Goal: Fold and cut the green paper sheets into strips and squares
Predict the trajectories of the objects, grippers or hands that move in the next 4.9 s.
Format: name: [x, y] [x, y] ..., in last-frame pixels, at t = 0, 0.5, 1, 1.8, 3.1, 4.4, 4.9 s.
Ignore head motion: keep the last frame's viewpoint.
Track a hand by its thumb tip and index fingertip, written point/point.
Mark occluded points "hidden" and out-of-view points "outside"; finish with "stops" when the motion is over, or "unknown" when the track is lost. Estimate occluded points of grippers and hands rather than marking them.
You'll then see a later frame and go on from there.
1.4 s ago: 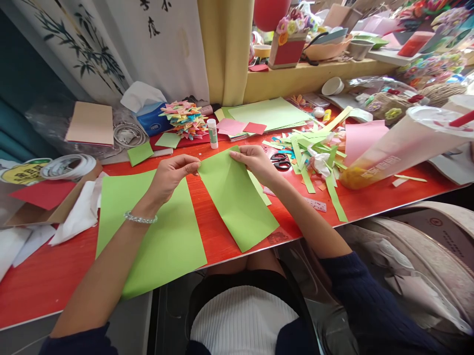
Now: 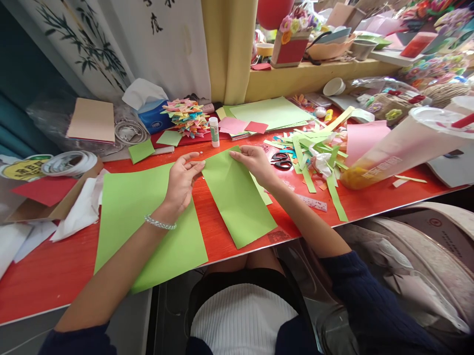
green paper rectangle: [238, 195] [233, 194] [236, 193] [238, 190] [251, 181] [241, 211] [242, 219]
green paper rectangle: [262, 191] [262, 191] [262, 191] [262, 191] [262, 191] [244, 175] [241, 172]
left hand: [207, 163]/[200, 156] [208, 162]/[206, 165] [215, 168]/[210, 172] [222, 176]/[214, 177] [246, 267]/[241, 273] [226, 199]/[224, 178] [226, 200]/[224, 178]
right hand: [229, 152]/[251, 159] [231, 150]/[250, 159] [231, 149]/[250, 159] [234, 145]/[252, 157] [245, 135]/[247, 141] [236, 160]/[243, 150] [239, 156]/[240, 152]

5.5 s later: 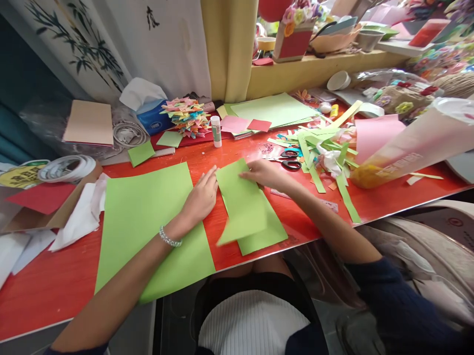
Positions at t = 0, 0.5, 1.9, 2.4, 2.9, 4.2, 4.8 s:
green paper rectangle: [265, 229] [249, 217] [240, 214] [240, 210] [240, 211] [235, 198] [237, 199]
green paper rectangle: [241, 200] [252, 211] [239, 207] [241, 205] [241, 205] [236, 195] [237, 197]
left hand: [220, 183]/[223, 174] [226, 188]/[222, 171] [215, 172]/[215, 159] [214, 171]/[209, 164] [214, 170]/[210, 170] [216, 177]/[211, 158] [246, 219]/[255, 206]
right hand: [242, 173]/[251, 179] [239, 180]/[243, 173] [239, 165]/[240, 168] [244, 159]/[253, 169] [242, 162]/[249, 170] [236, 169]/[244, 175] [236, 174]/[242, 178]

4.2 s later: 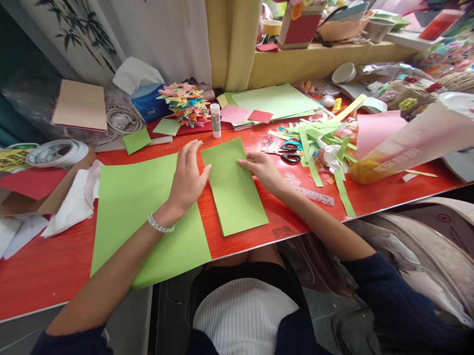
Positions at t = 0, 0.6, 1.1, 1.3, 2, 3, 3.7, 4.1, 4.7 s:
green paper rectangle: [233, 189] [234, 191] [233, 191] [233, 191] [233, 190] [226, 184] [252, 140] [255, 137] [255, 136]
green paper rectangle: [234, 185] [235, 188] [234, 189] [234, 189] [234, 189] [227, 180] [251, 138] [254, 135] [255, 134]
left hand: [214, 167]/[209, 147] [242, 210]/[252, 197] [241, 215]/[253, 201] [239, 214]/[252, 201] [207, 161]/[204, 161] [199, 153]/[198, 161] [227, 177]/[220, 164] [224, 172]/[221, 160] [219, 169]/[221, 160]
right hand: [235, 159]/[242, 166] [234, 165]/[240, 169] [234, 163]/[238, 170] [235, 164]/[238, 171] [235, 163]/[237, 166] [231, 169]/[232, 170] [263, 137]/[257, 139] [267, 135]/[261, 137] [267, 135]/[260, 134]

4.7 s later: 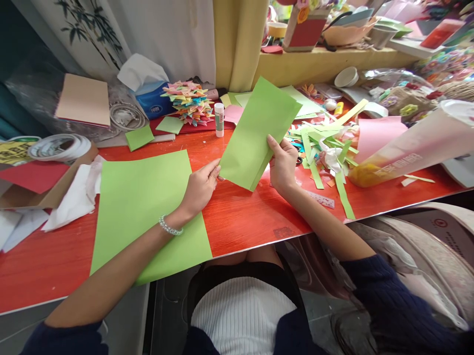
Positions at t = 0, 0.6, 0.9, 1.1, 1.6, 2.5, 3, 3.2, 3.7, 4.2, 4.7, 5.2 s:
green paper rectangle: [259, 136] [253, 143] [239, 159] [241, 161] [229, 201] [231, 178] [235, 176] [237, 177] [240, 178] stops
green paper rectangle: [258, 134] [252, 141] [238, 158] [194, 141] [232, 183] [239, 168] [239, 171] [240, 173] [240, 175] [238, 178] stops
left hand: [222, 168]/[224, 159] [225, 170]/[223, 166] [219, 166]/[212, 175] [187, 151]/[181, 166] [239, 183]/[236, 191] [212, 159]/[207, 150] [206, 147]/[204, 133] [207, 150]/[206, 136] [206, 151]/[205, 140] [205, 151]/[205, 140] [206, 152]/[207, 142] [206, 150]/[207, 143]
right hand: [271, 135]/[263, 135] [264, 139]/[259, 141] [250, 147]/[249, 156] [252, 146]/[250, 151] [232, 167]/[230, 167] [251, 147]/[251, 157] [246, 151]/[249, 160] [247, 151]/[250, 158] [245, 157]/[253, 161] stops

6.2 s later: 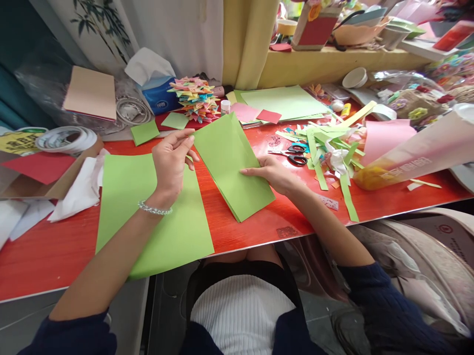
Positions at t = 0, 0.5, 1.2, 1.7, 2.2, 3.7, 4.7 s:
green paper rectangle: [232, 168] [253, 140] [264, 136] [264, 136] [266, 134] [263, 137] [233, 166]
green paper rectangle: [233, 166] [253, 139] [264, 135] [265, 135] [267, 133] [262, 136] [233, 165]
left hand: [195, 136]/[196, 131] [231, 165]/[232, 159] [238, 179]/[236, 155] [236, 177]/[238, 156] [234, 174]/[237, 157] [238, 178]/[235, 163] [211, 150]/[208, 151]
right hand: [241, 171]/[240, 171] [258, 149]/[255, 146] [268, 142]/[267, 140] [269, 142]/[266, 140] [268, 143]/[268, 139] [266, 142]/[265, 139] [239, 167]/[237, 163]

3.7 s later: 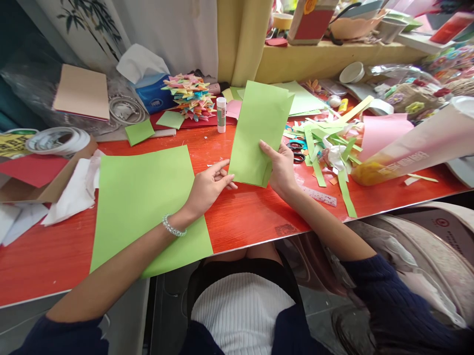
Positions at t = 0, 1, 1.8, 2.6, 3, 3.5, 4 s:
green paper rectangle: [259, 134] [230, 164] [228, 175] [231, 190] stops
green paper rectangle: [258, 133] [229, 163] [228, 174] [231, 189] stops
pink patterned ruler: [315, 194] [315, 194] [315, 194] [298, 188] [296, 197] stops
left hand: [235, 177]/[232, 161] [207, 149]/[204, 150] [196, 149]/[192, 145] [228, 181]/[228, 164] [234, 193]/[232, 168] unknown
right hand: [263, 140]/[262, 137] [236, 166]/[234, 161] [235, 167]/[234, 168] [288, 184]/[280, 176] [290, 217]/[287, 189] [260, 222]/[257, 195] [257, 226]/[249, 210]

